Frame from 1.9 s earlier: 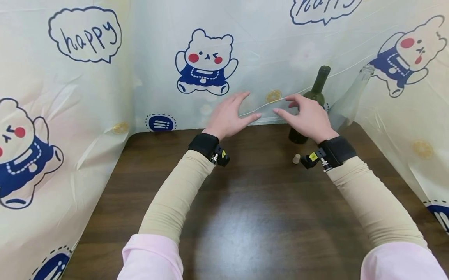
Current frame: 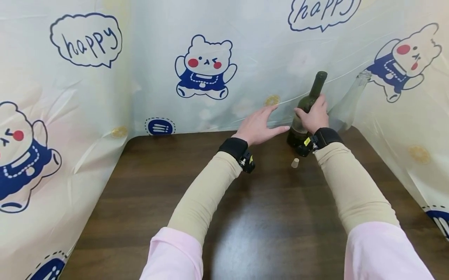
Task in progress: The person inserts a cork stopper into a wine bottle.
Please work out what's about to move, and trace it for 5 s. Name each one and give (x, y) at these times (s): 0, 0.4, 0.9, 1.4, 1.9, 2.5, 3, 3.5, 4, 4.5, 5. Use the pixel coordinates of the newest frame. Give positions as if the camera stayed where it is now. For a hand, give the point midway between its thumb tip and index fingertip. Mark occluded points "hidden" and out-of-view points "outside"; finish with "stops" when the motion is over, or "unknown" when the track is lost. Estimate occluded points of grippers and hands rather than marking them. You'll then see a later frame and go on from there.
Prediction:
dark green wine bottle: (305, 110) (301, 106) (286, 103) (277, 95) (271, 88) (258, 88) (248, 95) (240, 103) (237, 120) (234, 132) (234, 141)
left hand: (277, 115) (274, 115) (273, 113) (267, 106) (262, 96) (252, 97) (243, 105) (237, 114) (235, 127) (231, 138) (229, 146)
right hand: (302, 100) (300, 93) (283, 92) (270, 84) (263, 77) (248, 79) (240, 84) (232, 96) (228, 113) (224, 127) (221, 140)

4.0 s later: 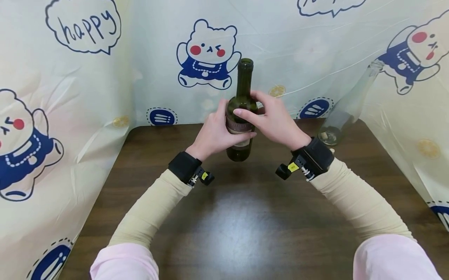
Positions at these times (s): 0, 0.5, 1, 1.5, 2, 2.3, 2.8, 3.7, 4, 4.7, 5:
dark green wine bottle: (241, 111) (237, 124) (237, 134) stops
left hand: (238, 119) (234, 131) (232, 139) (232, 141) stops
right hand: (231, 104) (227, 119) (224, 133) (224, 135) (222, 134) (222, 134) (232, 136) (282, 139) (290, 139) (292, 146) (290, 150)

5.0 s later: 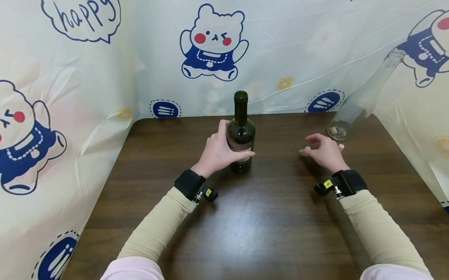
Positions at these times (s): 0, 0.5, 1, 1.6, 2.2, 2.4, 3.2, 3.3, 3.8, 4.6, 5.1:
cork stopper: (306, 150) (307, 149) (307, 149) (301, 146) (299, 144) (299, 140) (291, 108) (288, 105) (275, 86) (259, 74) (249, 76)
right hand: (298, 145) (296, 149) (295, 151) (292, 143) (291, 142) (290, 138) (279, 107) (276, 104) (262, 86) (246, 74) (237, 75)

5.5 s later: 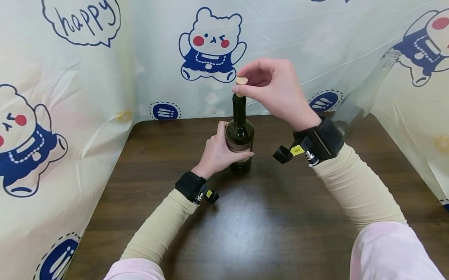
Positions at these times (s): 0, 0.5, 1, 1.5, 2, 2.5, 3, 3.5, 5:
cork stopper: (241, 82) (240, 83) (239, 87) stops
right hand: (230, 82) (229, 85) (227, 88) (227, 86) (225, 97) (228, 96) (228, 96) (232, 102) (232, 138)

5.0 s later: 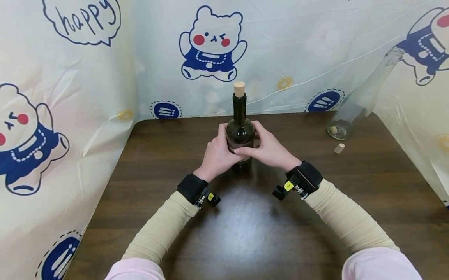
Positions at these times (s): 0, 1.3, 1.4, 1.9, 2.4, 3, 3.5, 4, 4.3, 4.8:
dark green wine bottle: (240, 135) (190, 115) (184, 115) (173, 116) stops
cork stopper: (239, 89) (173, 68) (165, 70) (152, 71) stops
left hand: (233, 139) (187, 120) (180, 120) (169, 122) (168, 122) (168, 122) (168, 122) (165, 116) (166, 110) (193, 115)
right hand: (232, 137) (252, 144) (257, 143) (325, 108) (377, 83) (366, 82) (354, 89) (353, 90) (353, 89) (346, 87)

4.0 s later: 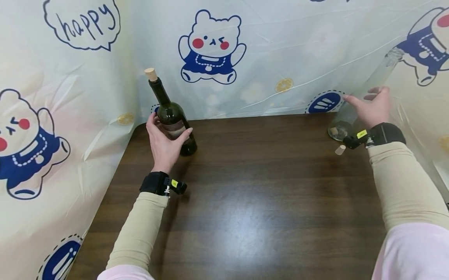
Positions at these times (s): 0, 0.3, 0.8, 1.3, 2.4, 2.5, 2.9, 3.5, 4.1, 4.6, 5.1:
clear glass bottle: (360, 99) (359, 98) (353, 98) (324, 91) (256, 120) (253, 122) (250, 130) (249, 140) (247, 142) (250, 143) (252, 143)
left hand: (165, 119) (166, 113) (192, 118) (215, 122) (250, 134) (249, 135) (247, 141) (247, 149) (245, 152) stops
right hand: (353, 91) (354, 90) (346, 88) (319, 80) (245, 109) (243, 113) (240, 123) (238, 133) (235, 137) (239, 138) (241, 140)

